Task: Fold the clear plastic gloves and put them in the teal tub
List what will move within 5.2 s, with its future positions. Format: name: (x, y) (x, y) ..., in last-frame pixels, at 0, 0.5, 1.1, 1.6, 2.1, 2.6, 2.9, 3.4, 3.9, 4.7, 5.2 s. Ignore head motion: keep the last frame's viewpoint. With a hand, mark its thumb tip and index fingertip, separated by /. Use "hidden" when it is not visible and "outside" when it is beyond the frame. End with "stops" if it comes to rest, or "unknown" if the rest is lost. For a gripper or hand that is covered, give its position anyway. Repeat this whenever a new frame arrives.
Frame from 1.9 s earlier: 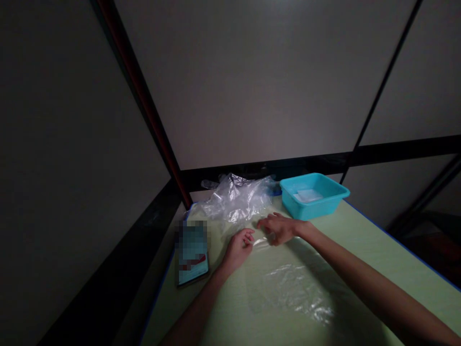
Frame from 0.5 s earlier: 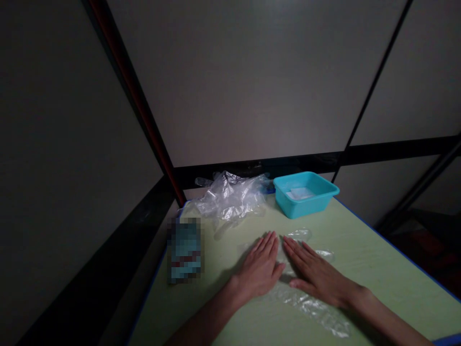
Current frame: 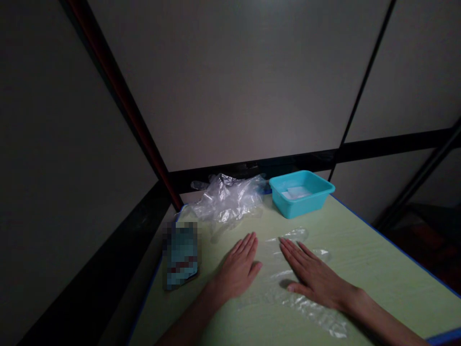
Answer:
clear plastic glove: (277, 275) (281, 274) (286, 273) (285, 271) (274, 266) (276, 268) (277, 267) (276, 263) (281, 266) (286, 284) (289, 298)
left hand: (259, 265)/(260, 240) (243, 259)/(246, 236) (279, 299)/(288, 301) (278, 302)/(292, 306) (277, 303)/(288, 304) (293, 321)/(308, 313) (290, 325)/(307, 319) outside/(315, 296) outside/(307, 321) outside/(326, 335) (272, 244)/(287, 265)

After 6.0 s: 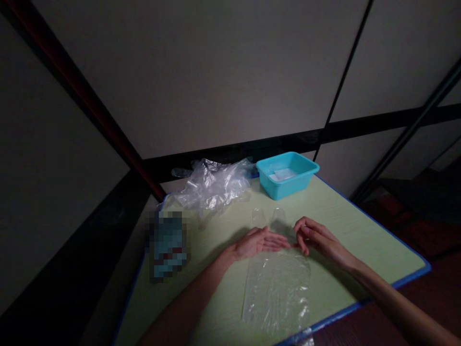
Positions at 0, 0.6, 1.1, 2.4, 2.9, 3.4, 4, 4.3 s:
clear plastic glove: (278, 272) (277, 268) (272, 264) (270, 261) (271, 261) (272, 262) stops
left hand: (268, 223)/(288, 242) (261, 257)/(268, 253) (277, 310)/(282, 310) (261, 237)/(270, 222) (256, 236)/(262, 218) (252, 232)/(257, 214) (240, 215)/(261, 220) (245, 227)/(267, 240)
right hand: (300, 228)/(295, 233) (312, 236)/(300, 234) (290, 236)/(280, 234) (268, 198)/(262, 200) (269, 196)/(263, 198) (268, 198)/(263, 200) (271, 203)/(272, 221) (276, 223)/(287, 246)

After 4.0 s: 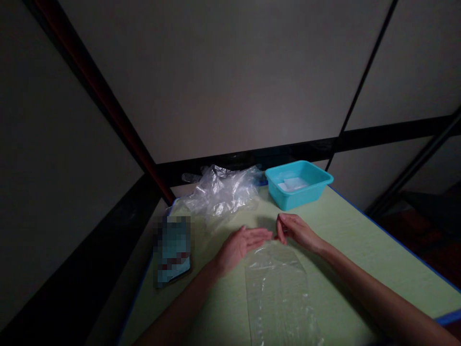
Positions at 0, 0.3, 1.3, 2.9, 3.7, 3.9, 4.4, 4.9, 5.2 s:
clear plastic glove: (278, 281) (279, 284) (280, 289) (278, 289) (271, 249) (273, 245) (271, 245) stops
left hand: (247, 226)/(268, 232) (251, 239)/(275, 254) (248, 234)/(269, 250) (252, 239)/(276, 254) (244, 242)/(273, 252) (257, 246)/(272, 244) (256, 241)/(271, 242) (254, 241)/(260, 230) (252, 240)/(240, 214)
right hand: (280, 215)/(281, 235) (284, 237)/(296, 263) (288, 238)/(299, 262) (325, 335)/outside (292, 237)/(296, 237) (288, 221)/(290, 223) (296, 252)/(288, 238) (292, 247)/(287, 227) (289, 246)/(288, 224)

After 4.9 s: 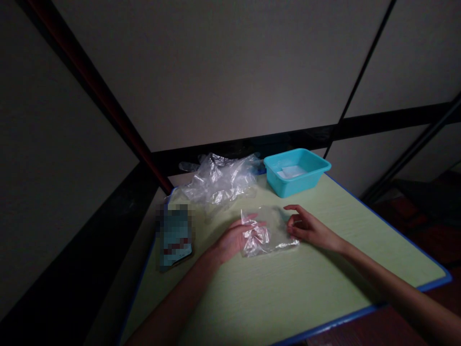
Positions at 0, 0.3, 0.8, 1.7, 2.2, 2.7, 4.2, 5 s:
clear plastic glove: (269, 232) (267, 231) (267, 230) (266, 231) (267, 231) (267, 231) (266, 241) (266, 240)
left hand: (253, 226)/(258, 215) (251, 225)/(239, 201) (252, 222)/(244, 195) (274, 275)/(271, 240) (271, 275)/(268, 239) (268, 273)/(266, 239) (267, 276)/(257, 246) (266, 278)/(249, 244)
right hand: (289, 230)/(285, 213) (287, 229)/(286, 209) (289, 228)/(287, 212) (293, 279)/(284, 240) (294, 279)/(285, 240) (298, 273)/(291, 238) (241, 275)/(232, 241) (242, 283)/(232, 244)

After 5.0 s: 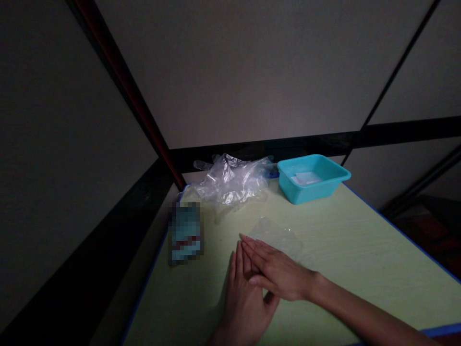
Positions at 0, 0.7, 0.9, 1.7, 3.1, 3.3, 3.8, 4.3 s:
clear plastic glove: (276, 246) (272, 257) (273, 256) (271, 256) (280, 253) stops
left hand: (274, 286)/(258, 249) (283, 287)/(254, 250) (283, 287)/(253, 249) (281, 289)/(253, 247) (260, 294)/(258, 254) (253, 291)/(263, 263) (250, 280)/(260, 258) (246, 277)/(258, 257)
right hand: (250, 288)/(241, 246) (260, 258)/(255, 226) (266, 246)/(261, 219) (277, 268)/(268, 234) (295, 312)/(291, 303) (298, 304)/(297, 305) (297, 295)/(302, 305) (300, 288)/(300, 301)

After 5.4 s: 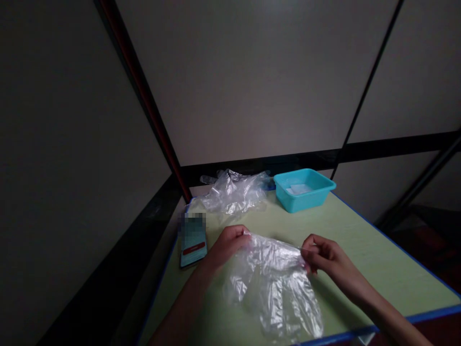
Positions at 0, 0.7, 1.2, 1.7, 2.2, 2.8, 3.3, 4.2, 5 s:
clear plastic glove: (275, 281) (274, 266) (272, 265) (273, 265) (276, 262) stops
left hand: (253, 238)/(250, 246) (274, 230)/(274, 219) (242, 250)/(247, 246) (253, 252)/(256, 240) (288, 276)/(272, 239) (259, 262)/(256, 236) (252, 257)/(260, 251) (254, 234)/(257, 233) (251, 234)/(256, 232)
right hand: (300, 250)/(307, 259) (313, 265)/(319, 270) (280, 269)/(276, 234) (278, 258)/(275, 233) (278, 257)/(274, 235) (296, 247)/(288, 237) (317, 290)/(311, 294) (287, 233)/(287, 235) (283, 231)/(283, 231)

